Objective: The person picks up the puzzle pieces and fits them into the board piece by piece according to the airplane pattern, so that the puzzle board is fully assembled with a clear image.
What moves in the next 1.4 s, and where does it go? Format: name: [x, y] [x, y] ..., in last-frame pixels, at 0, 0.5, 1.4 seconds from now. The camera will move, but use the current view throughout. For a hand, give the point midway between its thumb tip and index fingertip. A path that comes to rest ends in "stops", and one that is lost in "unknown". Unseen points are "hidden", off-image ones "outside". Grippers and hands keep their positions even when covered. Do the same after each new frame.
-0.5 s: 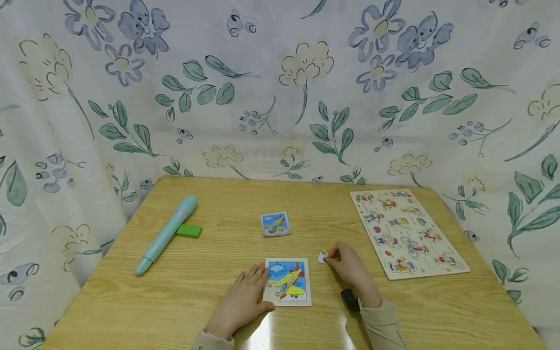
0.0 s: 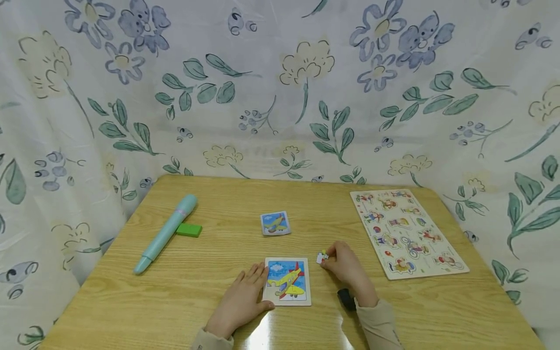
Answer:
small airplane jigsaw piece: [322, 258] [317, 260] [278, 292]
right hand: [320, 259] [316, 256] [270, 285]

